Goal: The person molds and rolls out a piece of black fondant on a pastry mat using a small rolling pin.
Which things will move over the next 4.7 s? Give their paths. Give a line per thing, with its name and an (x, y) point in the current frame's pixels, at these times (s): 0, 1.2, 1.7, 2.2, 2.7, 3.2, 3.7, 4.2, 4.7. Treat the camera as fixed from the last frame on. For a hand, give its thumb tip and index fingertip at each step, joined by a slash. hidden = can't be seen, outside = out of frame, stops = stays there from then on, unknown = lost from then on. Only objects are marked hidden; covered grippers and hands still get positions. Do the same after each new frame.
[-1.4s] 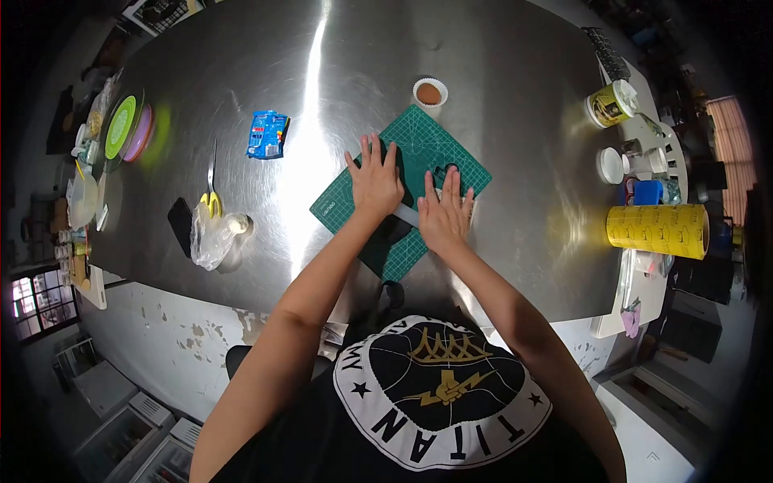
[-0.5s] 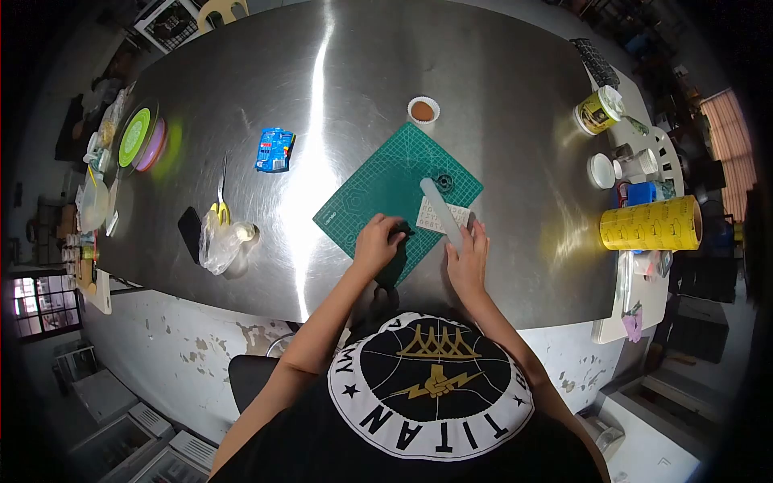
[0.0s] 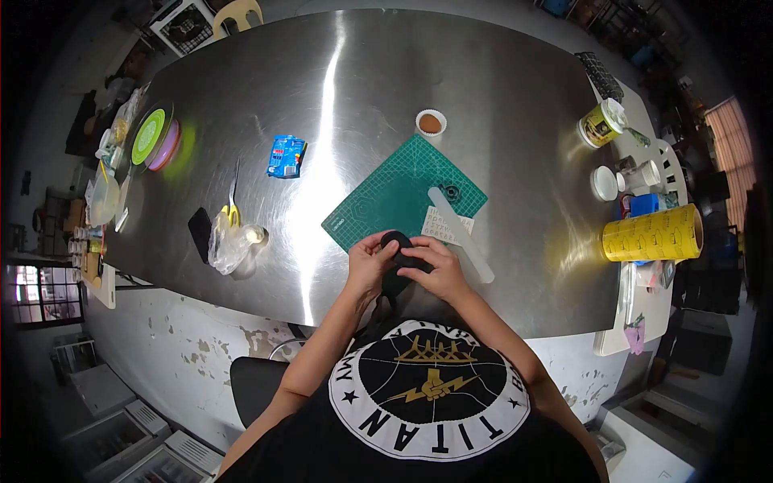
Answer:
black fondant piece: (402, 250) (399, 255) (401, 256) (395, 250) (388, 236) stops
small white rolling pin: (463, 234) (463, 234) (463, 234) (462, 230) (405, 234) (390, 237) (393, 238) (393, 236) (385, 248)
left hand: (394, 241)/(393, 232) (400, 254)/(401, 250) (404, 258)/(403, 255) (400, 254)/(395, 243) (358, 230)/(347, 207) (361, 221)/(353, 188) (375, 208)/(366, 179) (379, 200)/(370, 174) (357, 240)/(359, 207)
right hand: (401, 274)/(404, 248) (404, 258)/(402, 255) (408, 246)/(406, 260) (436, 231)/(445, 222) (423, 251)/(430, 232) (396, 246)/(406, 222) (405, 239)/(414, 215) (405, 241)/(416, 218) (390, 263)/(402, 237)

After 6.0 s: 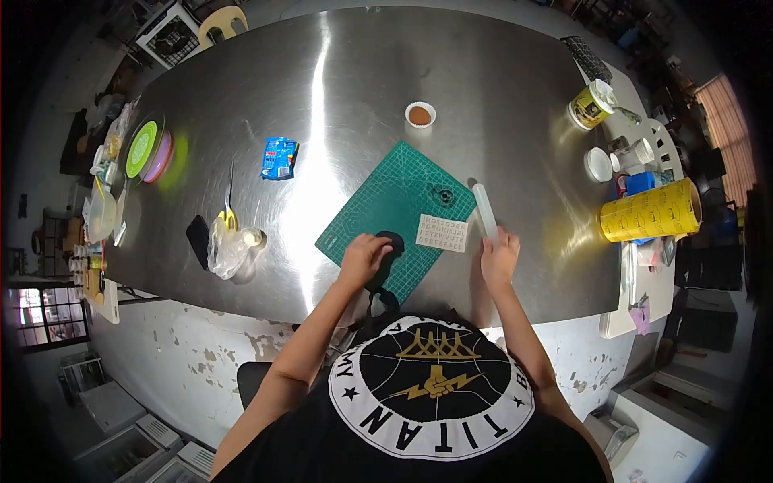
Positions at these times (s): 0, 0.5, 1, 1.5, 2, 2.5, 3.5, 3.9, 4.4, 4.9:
black fondant piece: (390, 243) (386, 238) (390, 241) (394, 239) (394, 237) (398, 246) (381, 229) (379, 218) (386, 213) (389, 221)
left hand: (389, 253)/(387, 242) (387, 238)/(380, 227) (387, 250)/(385, 233) (400, 246)/(395, 234) (398, 242)/(391, 231) (405, 250)/(400, 238) (386, 229)/(385, 216) (386, 215)/(387, 210) (387, 211)/(388, 200) (388, 221)/(403, 217)
right hand: (487, 239)/(499, 227) (393, 250)/(393, 231) (394, 247)/(395, 236) (397, 235)/(396, 232) (403, 227)/(393, 233) (404, 225)/(406, 244) (393, 229)/(390, 226) (390, 221)/(392, 231) (387, 236)/(394, 220) (394, 225)/(400, 216)

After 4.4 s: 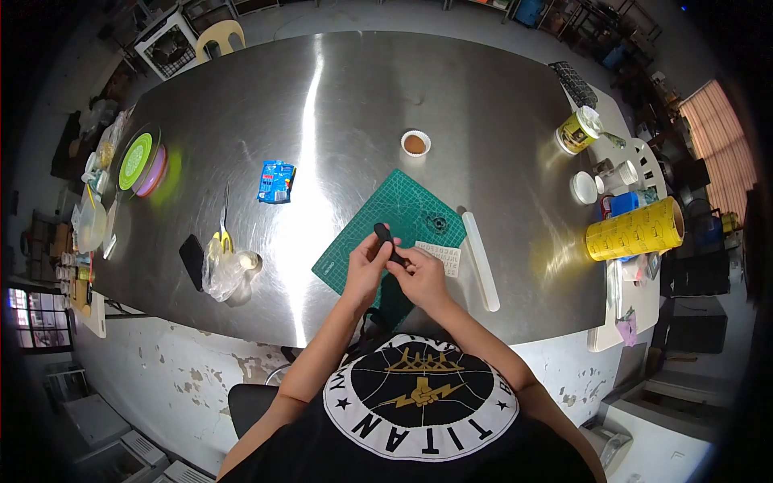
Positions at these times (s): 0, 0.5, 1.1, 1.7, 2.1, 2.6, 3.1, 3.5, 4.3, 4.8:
black fondant piece: (386, 242) (392, 250) (407, 261) (422, 273) (413, 271) (411, 280) (381, 262) (377, 266) (393, 279) (398, 281)
white alphabet mold: (440, 258) (440, 258) (440, 258) (440, 258) (440, 258) (440, 258) (429, 260) (415, 234) (412, 210) (412, 210)
left hand: (386, 239)/(386, 228) (388, 249)/(402, 245) (408, 270)/(421, 268) (422, 282)/(416, 275) (417, 285)/(411, 264) (417, 288)/(417, 273) (377, 263)/(376, 256) (382, 265)/(384, 265) (385, 262)/(397, 271) (386, 260)/(399, 275)
right hand: (387, 263)/(393, 248) (395, 253)/(401, 245) (406, 239)/(397, 238) (437, 232)/(423, 262) (418, 238)/(418, 260) (422, 241)/(414, 248) (422, 276)/(430, 241) (401, 228)/(413, 216) (388, 257)/(381, 252) (394, 253)/(385, 255)

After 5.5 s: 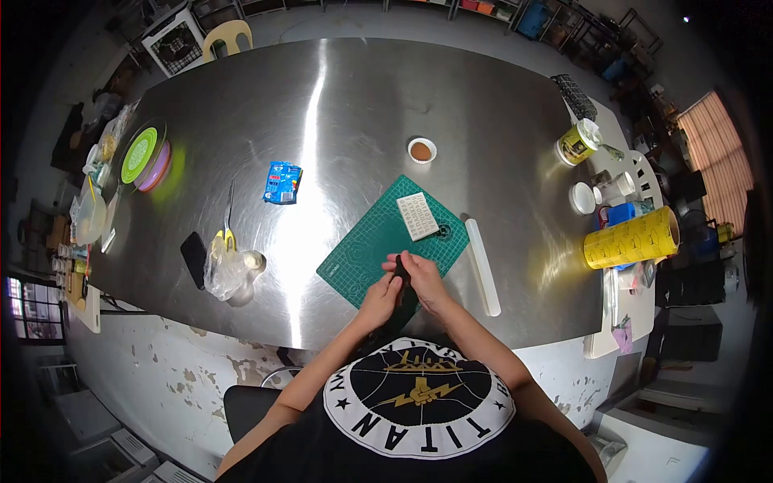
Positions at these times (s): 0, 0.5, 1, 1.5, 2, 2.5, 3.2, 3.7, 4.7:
small white rolling pin: (483, 267) (483, 267) (482, 259) (390, 277) (390, 257) (388, 270) (388, 269) (391, 247) (417, 263)
left hand: (400, 276)/(401, 287) (406, 284)/(401, 276) (369, 265)/(371, 260) (370, 260)/(366, 236) (372, 227)/(359, 204) (369, 254)/(355, 229) (374, 253)/(362, 228) (377, 213)/(369, 191) (372, 295)/(372, 268)
right hand: (400, 253)/(390, 260) (402, 262)/(399, 271) (477, 270)/(489, 256) (391, 285)/(387, 263) (393, 242)/(393, 214) unknown

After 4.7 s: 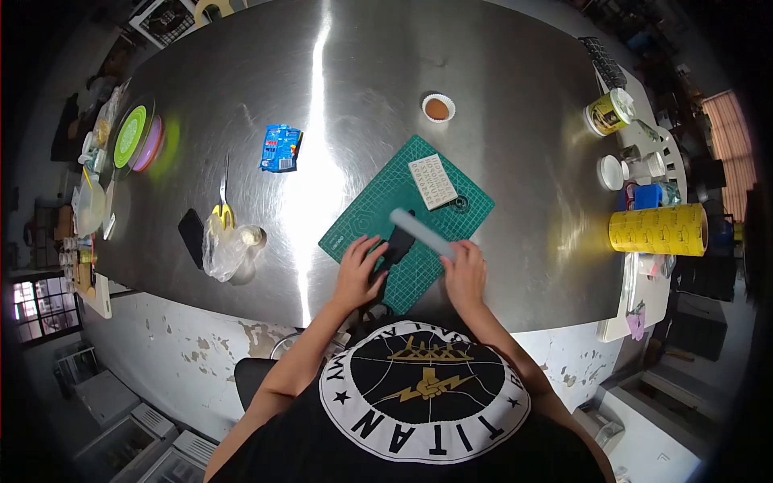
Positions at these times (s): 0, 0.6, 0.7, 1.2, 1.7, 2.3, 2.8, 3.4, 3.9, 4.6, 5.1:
black fondant piece: (399, 240) (406, 227) (406, 225) (412, 212) (415, 235) stops
small white rolling pin: (431, 238) (446, 230) (447, 230) (443, 226) (433, 223) (412, 262) (413, 262) (415, 258) (414, 240) stops
left hand: (381, 272)/(381, 243) (401, 230)/(395, 220) (405, 240)/(400, 226) (402, 217)/(400, 206) (407, 230)/(402, 229) (396, 228)/(392, 205) (396, 232)/(381, 200) (400, 220)/(380, 189) (399, 202)/(377, 172) (401, 184)/(378, 157) (398, 198)/(372, 172)
right hand: (441, 261)/(451, 244) (453, 252)/(462, 234) (452, 251)/(462, 233) (447, 246)/(457, 229) (442, 246)/(451, 228) (424, 277)/(422, 256) (421, 256)/(431, 228) (426, 241)/(432, 212) (426, 220)/(432, 190) unknown

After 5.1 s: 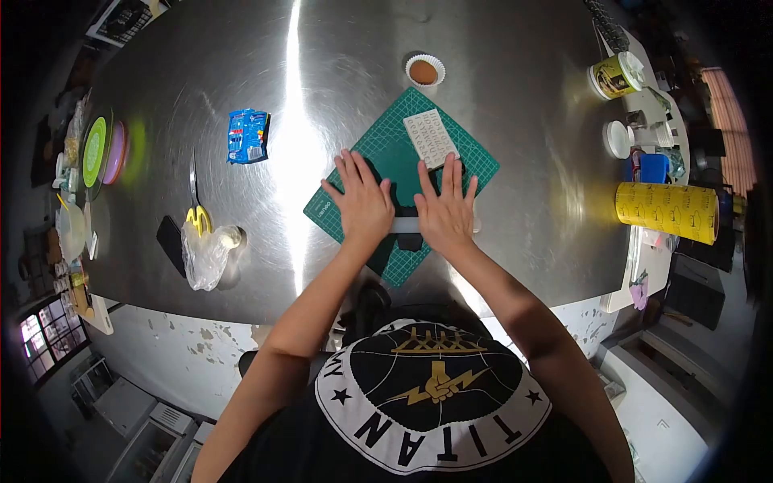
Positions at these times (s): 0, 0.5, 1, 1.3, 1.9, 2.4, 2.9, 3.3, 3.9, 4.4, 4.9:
black fondant piece: (409, 232) (409, 232) (409, 232) (409, 232) (426, 231) (410, 224) stops
small white rolling pin: (408, 225) (409, 207) (411, 220) (411, 238) (452, 274) (474, 237) (419, 216) (419, 203) (415, 206) (417, 193) (411, 201)
left hand: (386, 179)/(353, 152) (390, 145)/(358, 116) (390, 172)/(362, 143) (390, 210)/(364, 180) (412, 229)/(424, 199) (395, 239)/(385, 233) (387, 183)/(377, 156) (391, 162)/(369, 129) (385, 178)/(360, 148) (388, 148)/(364, 119) (392, 158)/(375, 129)

